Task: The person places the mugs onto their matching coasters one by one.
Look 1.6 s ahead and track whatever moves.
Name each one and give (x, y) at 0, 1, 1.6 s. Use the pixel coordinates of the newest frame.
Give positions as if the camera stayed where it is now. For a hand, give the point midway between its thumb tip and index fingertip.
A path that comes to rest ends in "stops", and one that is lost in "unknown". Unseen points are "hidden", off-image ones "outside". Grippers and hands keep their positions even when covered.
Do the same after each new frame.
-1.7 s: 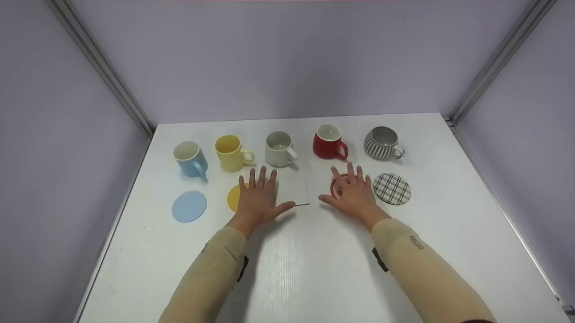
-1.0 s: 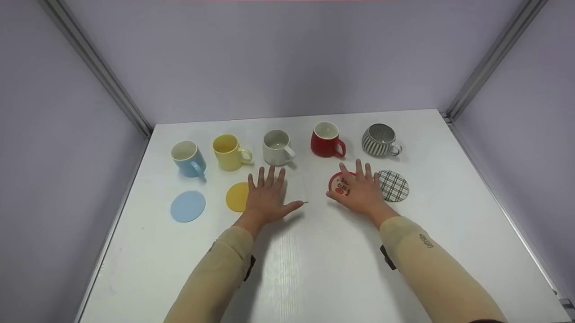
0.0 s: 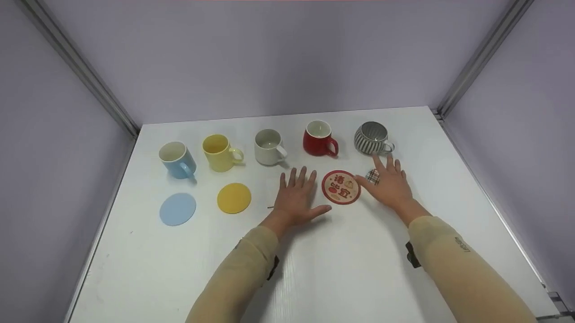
left hand: (322, 189) (374, 211) (373, 212)
right hand: (365, 165) (405, 136) (405, 139)

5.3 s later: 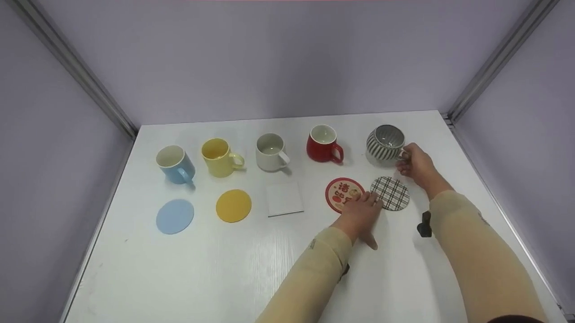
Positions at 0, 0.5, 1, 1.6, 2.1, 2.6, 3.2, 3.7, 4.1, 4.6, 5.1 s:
gray striped mug: (385, 144) (399, 144) (405, 157) (403, 171) (399, 178) (398, 181) stops
right hand: (403, 153) (420, 155) (432, 167) (429, 181) (424, 185) (422, 188) stops

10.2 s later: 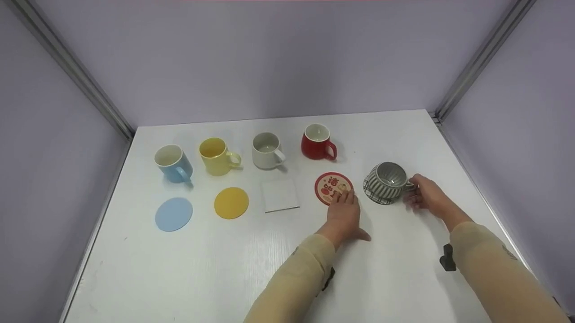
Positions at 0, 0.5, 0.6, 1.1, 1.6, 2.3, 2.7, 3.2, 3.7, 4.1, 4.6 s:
left hand: (361, 216) (362, 216) (362, 216) (337, 214) (324, 220) stops
right hand: (407, 185) (420, 178) (426, 175) (431, 158) (412, 137) (365, 127) (357, 125) (341, 135) (332, 140) (327, 143) (324, 147)

